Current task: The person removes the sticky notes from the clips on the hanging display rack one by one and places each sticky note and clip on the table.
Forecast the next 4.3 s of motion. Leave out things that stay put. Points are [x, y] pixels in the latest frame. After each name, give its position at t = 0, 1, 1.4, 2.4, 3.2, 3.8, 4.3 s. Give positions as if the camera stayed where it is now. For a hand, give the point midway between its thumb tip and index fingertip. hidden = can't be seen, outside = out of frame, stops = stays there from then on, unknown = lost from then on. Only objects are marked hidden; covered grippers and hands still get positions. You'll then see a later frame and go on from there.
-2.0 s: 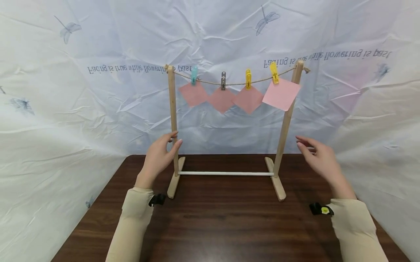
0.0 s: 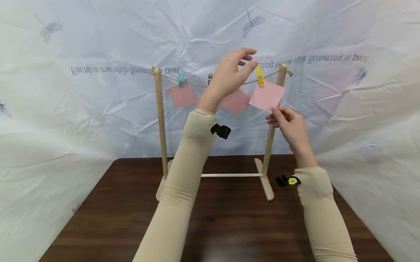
yellow clothespin: [260, 76] [262, 79] [261, 79] [260, 70] [257, 62] [209, 48] [164, 52]
pink sticky note: [266, 97] [267, 100] [266, 100] [264, 100] [268, 103] [269, 108] [281, 114]
left hand: [260, 55] [268, 67] [266, 70] [264, 60] [258, 49] [207, 36] [159, 41]
right hand: [273, 109] [270, 114] [270, 114] [269, 115] [273, 118] [274, 123] [285, 128]

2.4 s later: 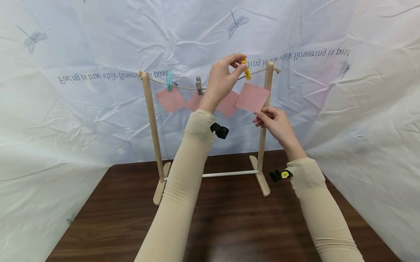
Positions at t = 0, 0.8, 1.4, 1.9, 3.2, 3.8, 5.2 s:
yellow clothespin: [247, 69] [243, 61] [193, 50] [148, 57] [113, 174] [124, 199] [132, 204]
pink sticky note: [253, 98] [257, 101] [257, 106] [269, 111] [276, 152] [274, 171] [270, 183]
left hand: [249, 59] [241, 49] [190, 39] [143, 45] [116, 165] [126, 192] [135, 199]
right hand: [258, 112] [262, 115] [263, 120] [274, 124] [287, 164] [284, 179] [284, 192]

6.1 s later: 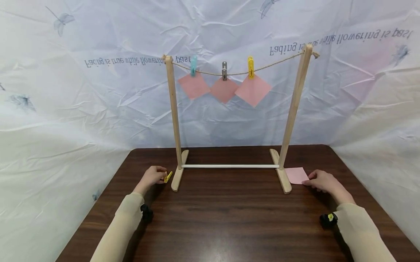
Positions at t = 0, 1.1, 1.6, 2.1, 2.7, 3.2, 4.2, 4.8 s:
yellow clothespin: [168, 177] [168, 190] stops
pink sticky note: [297, 175] [312, 187] stops
left hand: [166, 173] [174, 159] [188, 145] [201, 129] [221, 106] [242, 82] [259, 55] [261, 62]
right hand: [311, 182] [306, 156] [295, 144] [286, 135] [273, 125] [267, 111] [263, 104] [263, 107]

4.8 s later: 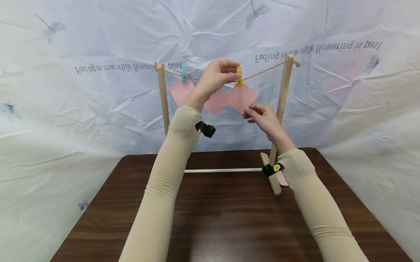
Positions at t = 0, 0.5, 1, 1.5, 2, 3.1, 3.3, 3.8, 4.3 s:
yellow clothespin: [240, 76] [240, 77] [240, 78] [240, 68] [239, 58] [218, 49] [207, 45] [162, 44] [117, 61]
pink sticky note: [242, 98] [243, 99] [243, 100] [244, 102] [245, 103] [247, 105] [249, 106] [260, 108] [283, 108]
left hand: [243, 68] [244, 70] [244, 70] [243, 58] [241, 47] [218, 40] [206, 36] [160, 35] [115, 53]
right hand: [246, 109] [247, 109] [248, 110] [249, 112] [251, 113] [253, 116] [255, 117] [266, 119] [287, 120]

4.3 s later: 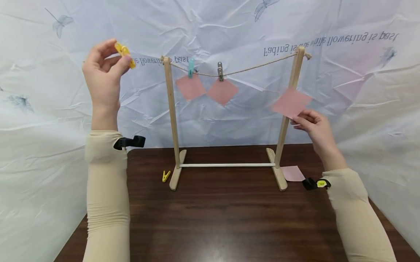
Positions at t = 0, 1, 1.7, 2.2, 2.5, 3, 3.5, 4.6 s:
yellow clothespin: [125, 55] [132, 124] [141, 156] [145, 163] [147, 167] [152, 172] [153, 174] [154, 175]
pink sticky note: [291, 103] [319, 119] [321, 130] [318, 140] [316, 146] [312, 155] [313, 164] [315, 171]
left hand: [123, 47] [132, 122] [140, 153] [144, 160] [146, 163] [152, 169] [153, 172] [154, 173]
right hand: [296, 116] [324, 133] [327, 143] [325, 151] [324, 156] [324, 164] [331, 170] [333, 175]

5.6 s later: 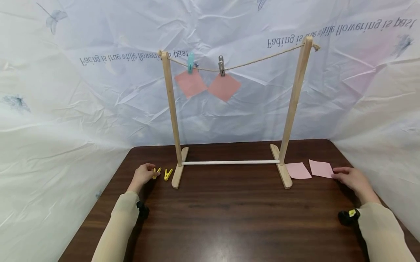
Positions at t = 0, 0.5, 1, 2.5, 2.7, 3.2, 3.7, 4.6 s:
left hand: [156, 172] [156, 172] [156, 171] [157, 170] [156, 169] [153, 156] [148, 137] [149, 123]
right hand: [338, 174] [339, 174] [340, 172] [341, 171] [341, 169] [332, 153] [326, 139] [305, 125]

